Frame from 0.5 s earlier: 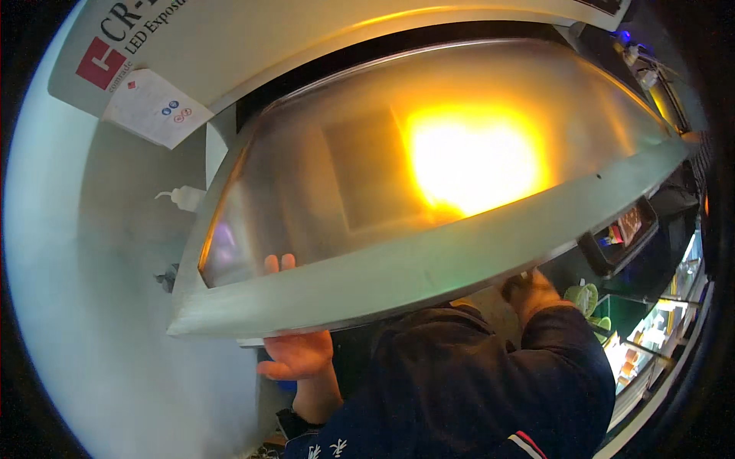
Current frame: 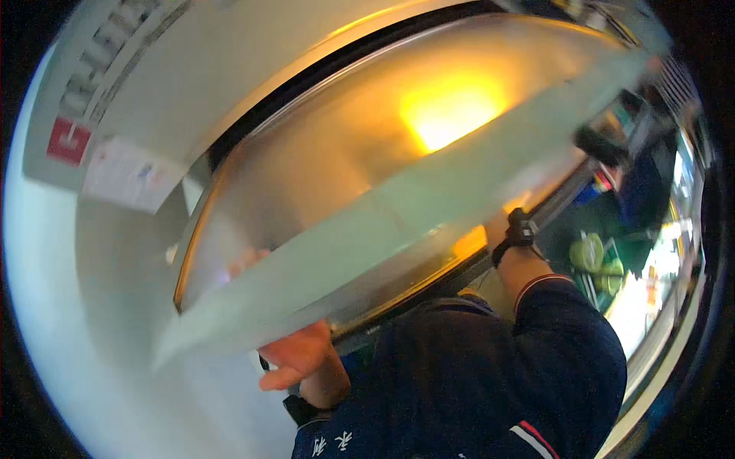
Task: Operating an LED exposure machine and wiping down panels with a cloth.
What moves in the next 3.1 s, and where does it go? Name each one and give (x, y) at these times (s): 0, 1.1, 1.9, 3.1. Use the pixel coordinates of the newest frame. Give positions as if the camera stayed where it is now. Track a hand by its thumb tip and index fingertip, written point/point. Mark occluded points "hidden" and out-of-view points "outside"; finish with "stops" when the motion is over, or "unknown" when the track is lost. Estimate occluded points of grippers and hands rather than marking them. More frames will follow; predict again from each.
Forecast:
exposure machine lid with translucent sheet: (396, 166) hidden hidden (572, 177)
dark glossy rectangular panel: (351, 183) (351, 183) (569, 234) (370, 170)
left hand: (263, 382)/(222, 279) (577, 419)/(576, 413) (497, 272)/(502, 266) (387, 252)/(379, 230)
right hand: (455, 194)/(469, 189) (504, 443)/(503, 427) (508, 391)/(504, 384) (559, 125)/(580, 83)

